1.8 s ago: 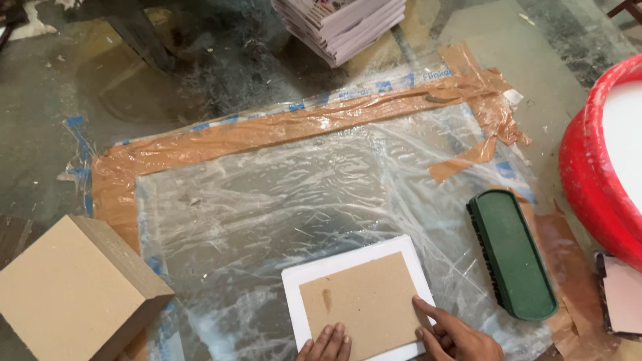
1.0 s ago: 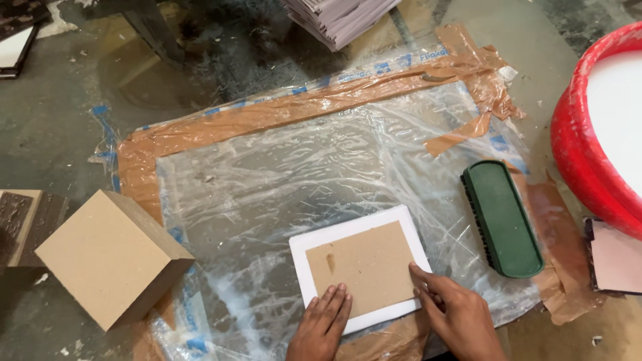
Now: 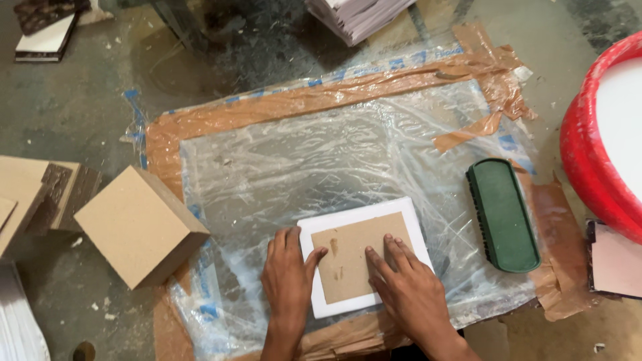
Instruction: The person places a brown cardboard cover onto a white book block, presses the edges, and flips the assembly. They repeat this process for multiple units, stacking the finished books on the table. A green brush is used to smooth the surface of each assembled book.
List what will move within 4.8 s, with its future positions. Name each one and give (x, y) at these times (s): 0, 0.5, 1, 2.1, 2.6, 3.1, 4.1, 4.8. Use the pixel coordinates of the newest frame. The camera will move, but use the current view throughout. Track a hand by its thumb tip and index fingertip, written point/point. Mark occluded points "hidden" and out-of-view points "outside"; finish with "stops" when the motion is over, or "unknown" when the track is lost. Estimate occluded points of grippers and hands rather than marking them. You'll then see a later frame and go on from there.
green brush: (504, 215) (504, 215) (504, 215) (507, 187) outside (535, 144) (494, 176) (423, 219)
brown cardboard on white sheet: (363, 257) (363, 255) (360, 251) (337, 135) stops
left hand: (325, 251)/(298, 229) (322, 248)/(303, 238) (320, 249)/(305, 228) (323, 255)/(310, 206) unknown
right hand: (375, 280)/(370, 249) (372, 278)/(369, 247) (370, 275)/(371, 243) (498, 221)/(519, 190) outside (530, 173)/(557, 123) (485, 205)/(495, 175) (400, 237)/(416, 192)

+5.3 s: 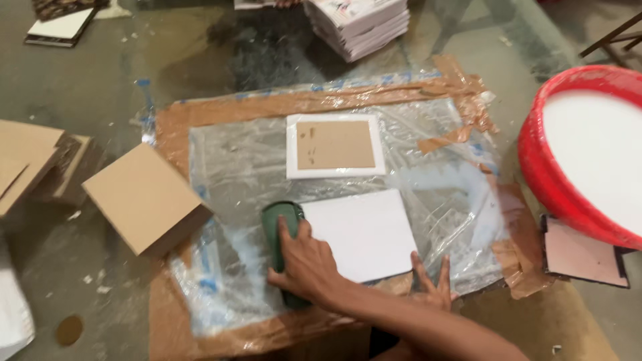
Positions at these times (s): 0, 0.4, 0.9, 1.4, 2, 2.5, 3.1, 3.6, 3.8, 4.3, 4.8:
green brush: (287, 251) (479, 212) (487, 218) stops
brown cardboard piece: (141, 198) (141, 198) (123, 193) (357, 250) (358, 255) (358, 248) (369, 249) (369, 245) (368, 243) (364, 241) (370, 229)
white paper sheet: (359, 236) (359, 236) (359, 236) (359, 236) (359, 236) (359, 236) (359, 236) (359, 236) (359, 236) (360, 251) (364, 243)
left hand: (467, 299)/(447, 263) (217, 216)/(165, 213) (177, 212)/(163, 222) (337, 302)/(347, 278) (329, 314)/(346, 286) (330, 293)/(336, 267) (324, 255)/(299, 223) (327, 247)/(302, 222) (328, 247)/(302, 222) (318, 243)/(300, 234) (339, 262)/(312, 228)
right hand: (281, 278)/(296, 220) (455, 225)/(477, 193) (407, 265)/(405, 238) (402, 273)/(401, 250) (405, 279)/(400, 251) (398, 274)/(396, 252) (376, 278)/(375, 251) (372, 272)/(372, 248) stops

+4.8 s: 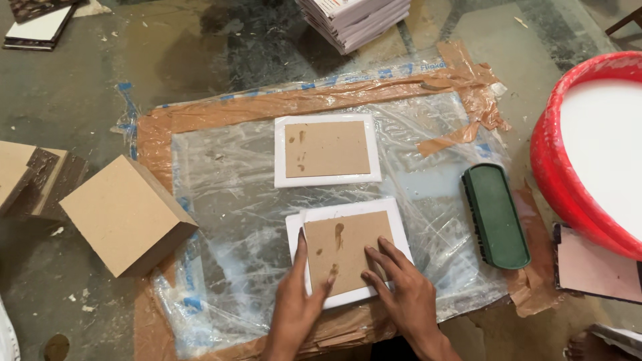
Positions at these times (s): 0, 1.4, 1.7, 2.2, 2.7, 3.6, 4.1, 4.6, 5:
green brush: (497, 216) (491, 219) (354, 257) (384, 219) (383, 222) (474, 233) stops
brown cardboard piece: (350, 253) (315, 160) stops
brown cardboard piece: (119, 215) (119, 215) (119, 215) (119, 215) (119, 215) (341, 254) (339, 261) (341, 264) (349, 255)
white paper sheet: (353, 253) (317, 161) stops
left hand: (328, 268)/(301, 230) (318, 294)/(308, 234) (323, 294)/(313, 235) (427, 293)/(414, 262) (355, 275)/(314, 243) (296, 293)/(301, 267) (315, 304)/(321, 284) (318, 306)/(325, 288) (315, 307)/(335, 277)
right hand: (367, 275)/(370, 249) (464, 232)/(491, 196) (347, 275)/(356, 221) (362, 239)/(394, 180) (367, 246)/(380, 195) (423, 270)/(407, 254) (394, 284)/(384, 259) (399, 291)/(388, 263) (396, 280)/(393, 257)

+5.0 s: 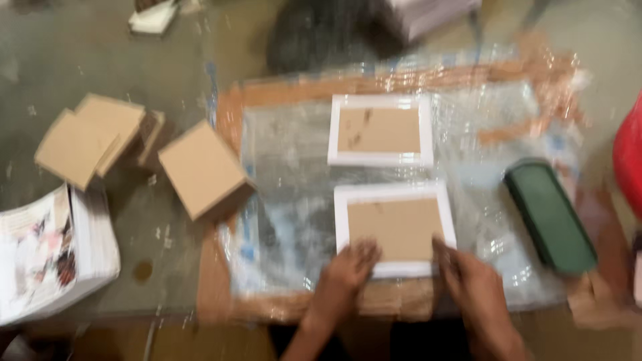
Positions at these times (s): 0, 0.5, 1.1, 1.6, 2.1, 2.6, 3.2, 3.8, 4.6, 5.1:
brown cardboard piece: (379, 130) (379, 130) (379, 130) (379, 130) (379, 130) (366, 139) (374, 147) (354, 182) stops
brown cardboard piece: (394, 230) (390, 242) (396, 245) (390, 249) (389, 241) (389, 239) (389, 239) (394, 249) stops
white paper sheet: (381, 130) (381, 130) (381, 130) (381, 130) (381, 130) (366, 138) (376, 144) (358, 185) stops
white paper sheet: (393, 230) (393, 230) (393, 230) (393, 230) (389, 237) (389, 239) (389, 239) (394, 247) stops
left hand: (357, 273)/(378, 248) (359, 282)/(374, 260) (362, 241)/(340, 213) (359, 241)/(335, 215) (353, 232)/(334, 216) (324, 173)/(319, 163) (334, 190)/(325, 179) (358, 249)/(337, 229) (344, 295)/(348, 284) (339, 297)/(345, 287)
right hand: (441, 260)/(441, 237) (431, 274)/(430, 249) (414, 262)/(414, 238) (403, 270)/(401, 245) (402, 263)/(400, 238) (423, 162)/(431, 152) (428, 172)/(434, 156) (406, 269)/(409, 246) stops

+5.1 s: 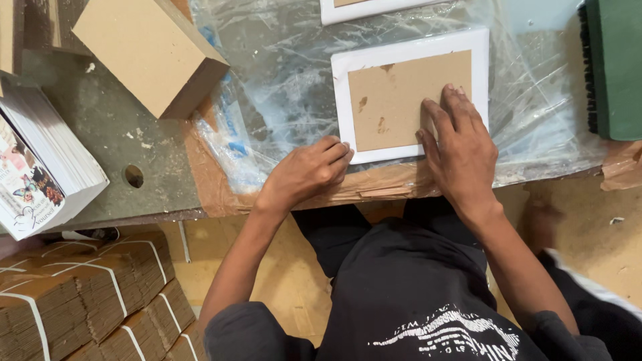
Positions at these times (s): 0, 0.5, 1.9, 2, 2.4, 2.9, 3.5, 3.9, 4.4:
green brush: (616, 62) (616, 62) (616, 62) (616, 62) (616, 62) (616, 62) (616, 62) (620, 48) (528, 86)
brown cardboard piece: (410, 101) (408, 104) (408, 100) (409, 99) (419, 97) (417, 80) outside outside outside
white paper sheet: (410, 97) (408, 99) (408, 98) (409, 97) (420, 95) (420, 80) outside outside outside
left hand: (339, 163)/(345, 152) (344, 166)/(345, 159) (375, 133)/(356, 96) (376, 122)/(356, 70) (379, 139)/(359, 98) (368, 109)/(348, 63) outside (361, 150)/(350, 75) (358, 149)/(344, 82)
right hand: (422, 132)/(429, 102) (421, 133)/(427, 105) (427, 132)/(437, 97) (426, 133)/(436, 97) (424, 130)/(436, 96) (458, 126)/(462, 98) (551, 118)/(557, 93) (569, 88)/(638, 30) (486, 101)/(537, 40)

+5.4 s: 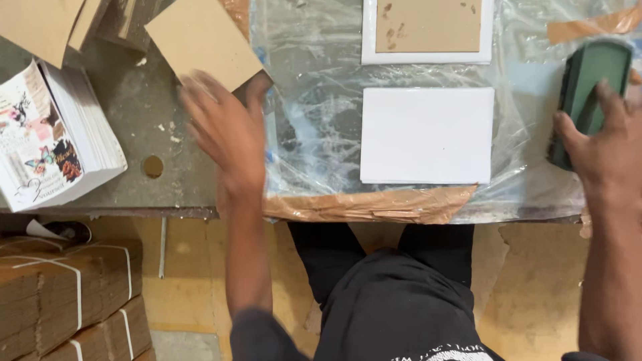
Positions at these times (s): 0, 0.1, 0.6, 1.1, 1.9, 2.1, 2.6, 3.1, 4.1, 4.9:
green brush: (592, 100) (589, 107) (606, 88) (606, 88) (606, 88) (606, 88) (606, 88) (606, 88) (606, 88) (408, 119)
brown cardboard piece: (204, 42) (201, 44) (271, 112) (439, 113) (438, 114) (436, 114) (434, 116) (439, 112) outside (434, 5)
white paper sheet: (426, 135) (426, 135) (426, 135) (426, 135) (426, 135) (426, 135) (426, 121) (433, 116) outside (434, 6)
left hand: (270, 93)/(226, 89) (252, 58)/(202, 76) (289, 110)/(277, 95) (394, 170)/(412, 140) (369, 151)/(380, 118) (363, 131)/(351, 105) (377, 115)/(369, 115) (397, 136)/(384, 92) (380, 20)/outside (367, 160)/(371, 93)
right hand: (551, 117)/(594, 84) (554, 129)/(591, 101) (500, 150)/(496, 126) (473, 145)/(481, 122) (468, 148)/(475, 122) (436, 145)/(438, 113) (426, 148)/(428, 118) (423, 145)/(427, 114) (579, 157)/(585, 137) (399, 147)/(428, 85)

